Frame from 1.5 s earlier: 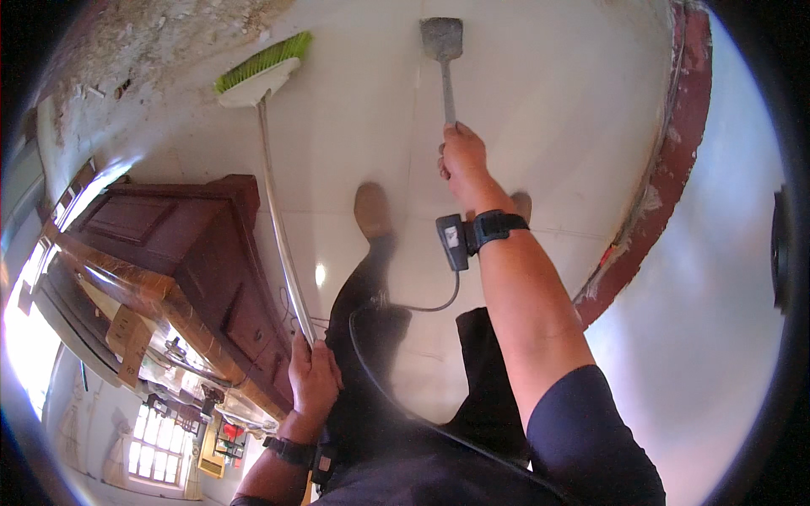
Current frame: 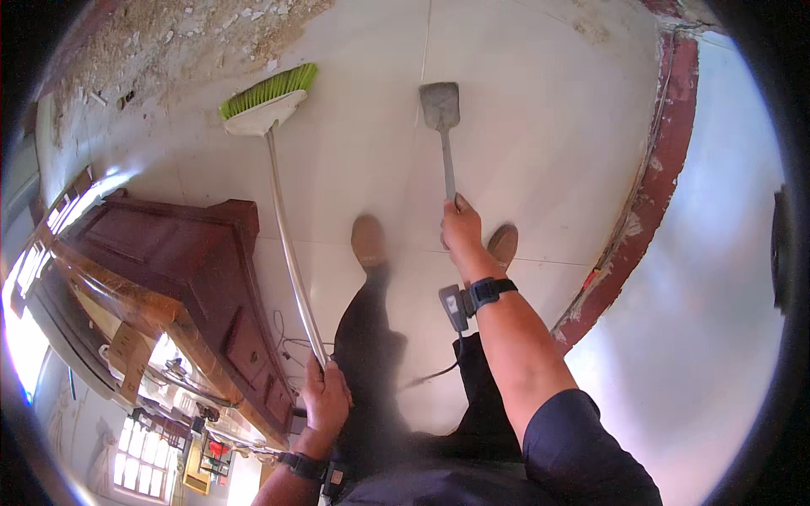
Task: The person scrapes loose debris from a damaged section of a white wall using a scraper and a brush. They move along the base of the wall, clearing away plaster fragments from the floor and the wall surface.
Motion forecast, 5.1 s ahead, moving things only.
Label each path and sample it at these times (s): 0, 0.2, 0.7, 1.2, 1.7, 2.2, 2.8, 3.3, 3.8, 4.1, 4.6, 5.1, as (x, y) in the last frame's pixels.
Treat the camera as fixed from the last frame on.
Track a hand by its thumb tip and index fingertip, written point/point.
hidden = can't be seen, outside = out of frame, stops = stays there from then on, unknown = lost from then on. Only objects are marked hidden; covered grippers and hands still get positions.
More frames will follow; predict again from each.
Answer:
green-bristled broom: (270, 132) (301, 117) (273, 140) (275, 142) (275, 141) (275, 141) (273, 143) (281, 141) (265, 148) (281, 163) (325, 160) (346, 167)
long-handled metal scraper: (445, 137) (490, 61) (488, 161) (445, 215) (453, 208) (446, 200) (444, 143) (501, 212) (543, 248) (553, 259) (564, 267) (561, 267)
left hand: (332, 361)/(328, 348) (332, 362)/(327, 347) (340, 355)/(342, 358) (337, 355)/(337, 357) (334, 356)/(334, 355) (334, 356)/(334, 352) (333, 357)/(330, 344) (338, 349)/(340, 352) (325, 352)/(329, 349) (324, 376)/(324, 362) (310, 385)/(300, 359) (315, 383)/(301, 359)
right hand: (449, 195)/(445, 194) (457, 126)/(455, 129) (504, 218)/(499, 221) (461, 265)/(456, 270) (464, 259)/(461, 259) (457, 254)/(450, 257) (455, 196)/(450, 196) (503, 262)/(497, 264) (545, 302)/(536, 294) (553, 315)/(545, 306) (562, 323)/(554, 313) (560, 323)/(553, 312)

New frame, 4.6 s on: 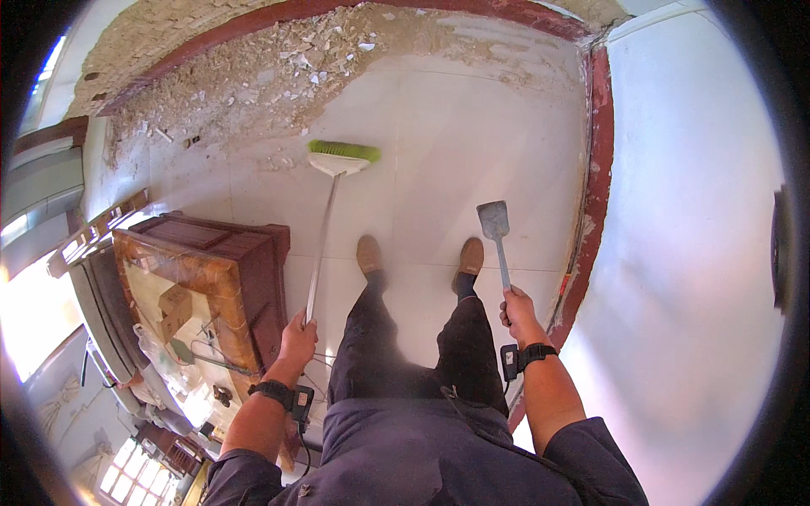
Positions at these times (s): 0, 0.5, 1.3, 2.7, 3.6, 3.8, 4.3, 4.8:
green-bristled broom: (335, 178) (347, 186) (359, 186) (550, 266) (575, 123) (520, 61) (389, 56) (580, 130)
long-handled metal scraper: (499, 244) (496, 244) (508, 255) (551, 328) (575, 276) (590, 228) (599, 197) (623, 206)
left hand: (314, 320)/(310, 307) (319, 326)/(311, 314) (319, 328)/(316, 312) (445, 280)/(449, 263) (486, 113)/(492, 109) (421, 87)/(428, 76) (297, 143)/(297, 126) (493, 119)/(496, 120)
right hand: (507, 286)/(502, 284) (504, 286)/(500, 283) (512, 298)/(507, 295) (540, 364)/(535, 359) (571, 318)/(563, 316) (591, 276)/(584, 273) (607, 241)/(599, 241) (631, 248)/(622, 250)

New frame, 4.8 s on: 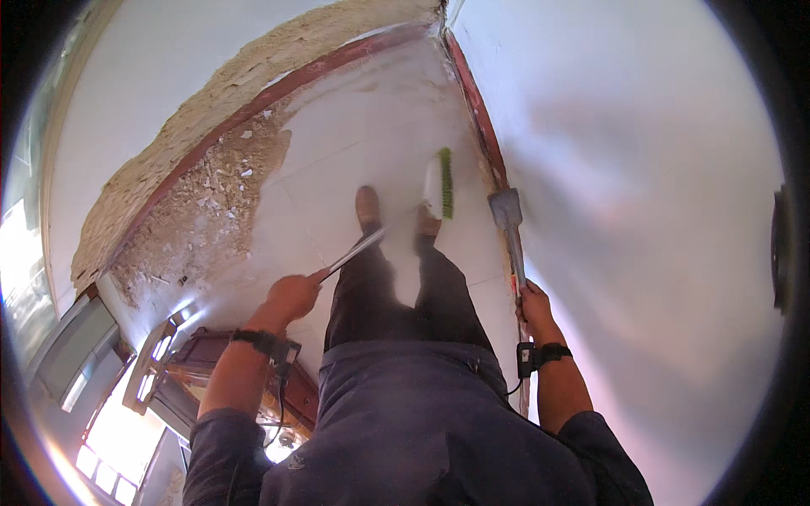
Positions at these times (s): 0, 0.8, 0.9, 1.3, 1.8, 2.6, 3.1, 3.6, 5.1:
green-bristled broom: (419, 206) (429, 124) (426, 113) (421, 76) (416, 72) (419, 60) (424, 61) (422, 60) (390, 76)
long-handled metal scraper: (511, 234) (494, 229) (492, 226) (495, 228) (498, 237) (488, 222) (488, 224) (488, 222) (498, 222)
left hand: (316, 286)/(326, 270) (312, 160)/(323, 149) (307, 152)/(317, 141) (303, 153)/(310, 139) (318, 171)/(321, 156) (325, 144)/(329, 129) (327, 140)/(330, 127) (331, 146)/(334, 132) (312, 187)/(312, 171)
right hand: (521, 283)/(518, 282) (501, 282)/(501, 277) (500, 279)/(500, 275) (500, 277)/(500, 275) (501, 295)/(504, 285) (495, 276)/(494, 273) (495, 277)/(493, 272) (496, 275)/(494, 271) (504, 272)/(501, 270)

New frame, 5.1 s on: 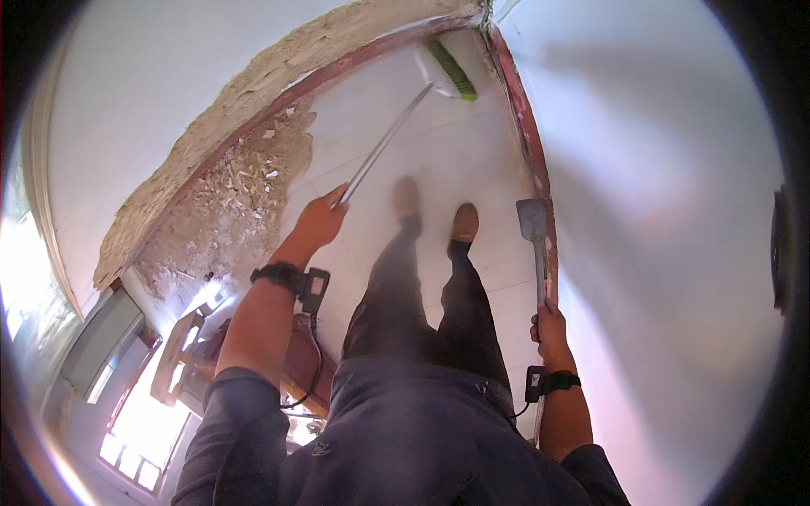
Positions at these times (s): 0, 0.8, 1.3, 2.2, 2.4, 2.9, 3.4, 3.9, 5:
green-bristled broom: (430, 86) (362, 119) (425, 140) (388, 165) (450, 184) (393, 189) (245, 219) (251, 228) (223, 215)
long-handled metal scraper: (538, 247) (536, 246) (528, 245) (528, 243) (533, 245) (527, 222) (504, 191) (456, 152) (437, 92)
left hand: (346, 213)/(345, 192) (311, 250)/(308, 234) (341, 291)/(338, 266) (321, 329)/(314, 311) (372, 313)/(372, 307) (377, 303)/(380, 291) (290, 300)/(284, 288) (304, 338)/(307, 316) (292, 325)/(297, 302)
right hand: (540, 300)/(536, 296) (540, 300)/(538, 293) (535, 299)/(532, 293) (535, 297)/(533, 290) (540, 299)/(538, 293) (544, 280)/(540, 276) (538, 249)/(536, 242) (508, 204)/(507, 199) (508, 120)/(505, 114)

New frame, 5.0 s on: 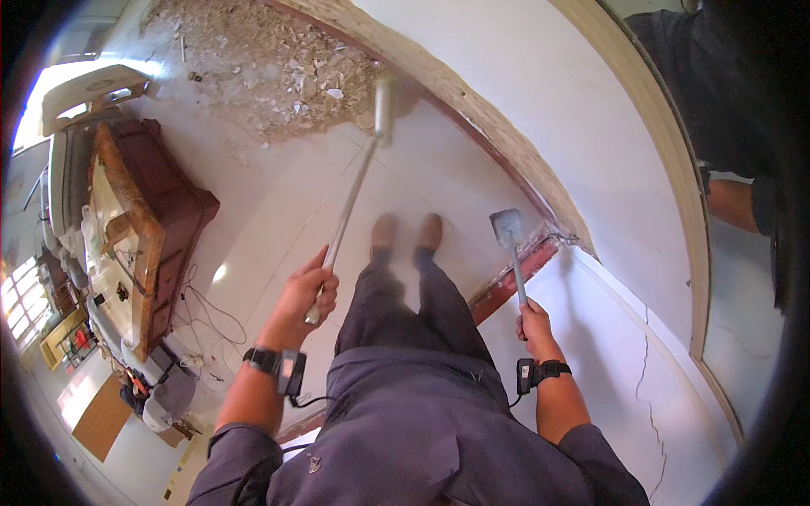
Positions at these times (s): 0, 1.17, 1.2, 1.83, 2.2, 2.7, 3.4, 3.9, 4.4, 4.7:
green-bristled broom: (376, 137) (443, 200) (452, 217) (414, 152) (476, 226) (543, 253) (554, 279) (359, 155) (516, 272) (469, 249)
long-handled metal scraper: (514, 252) (510, 313) (510, 315) (516, 341) (517, 342) (514, 350) (521, 341) (517, 326) (521, 339) (573, 330)
left hand: (329, 269)/(330, 247) (282, 301)/(293, 271) (290, 304)/(303, 275) (324, 269)/(327, 240) (331, 325)/(336, 293) (408, 317)/(423, 292) (373, 360)/(382, 324) (246, 344)/(246, 306) (331, 363)/(339, 329) (314, 351)/(321, 317)
right hand: (522, 303)/(520, 296) (498, 358)/(497, 352) (497, 361)/(497, 355) (500, 381)/(500, 373) (503, 381)/(501, 374) (499, 385)/(497, 378) (505, 377)/(503, 370) (504, 367)/(503, 359) (508, 377)/(506, 371) (550, 389)/(552, 377)

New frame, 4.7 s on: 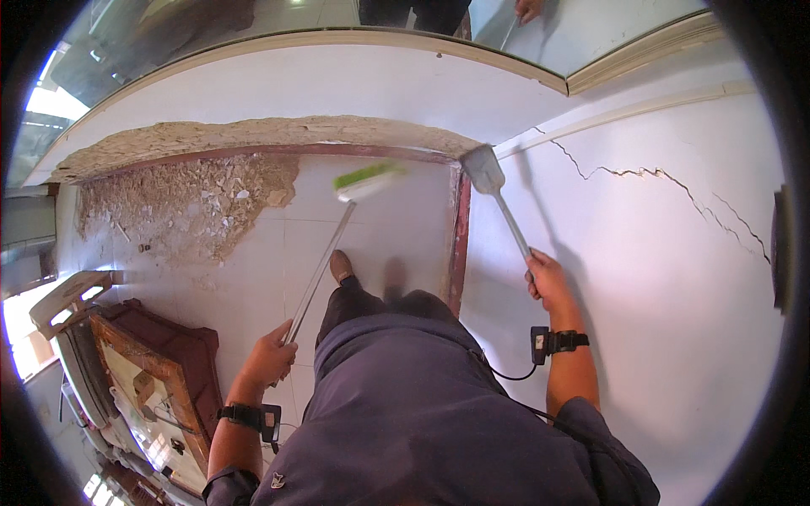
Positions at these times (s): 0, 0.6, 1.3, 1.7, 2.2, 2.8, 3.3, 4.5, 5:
green-bristled broom: (353, 202) (319, 227) (364, 211) (437, 169) (290, 214) (334, 219) (334, 208) (328, 216) (325, 223)
long-handled metal scraper: (499, 199) (485, 175) (484, 239) (484, 264) (518, 239) (538, 230) (542, 225) (508, 284) (490, 218)
left hand: (295, 345)/(291, 321) (292, 352)/(285, 332) (301, 341)/(300, 320) (338, 294)/(343, 271) (266, 327)/(265, 308) (291, 322)/(294, 308) (289, 311)/(292, 294) (292, 312)/(293, 298) (296, 323)/(294, 311)
right hand: (529, 257)/(526, 250) (517, 239)/(511, 232) (507, 287)/(502, 283) (502, 305)/(500, 301) (527, 299)/(523, 293) (546, 319)/(540, 309) (546, 319)/(535, 307) (529, 344)/(522, 346) (504, 256)/(501, 262)

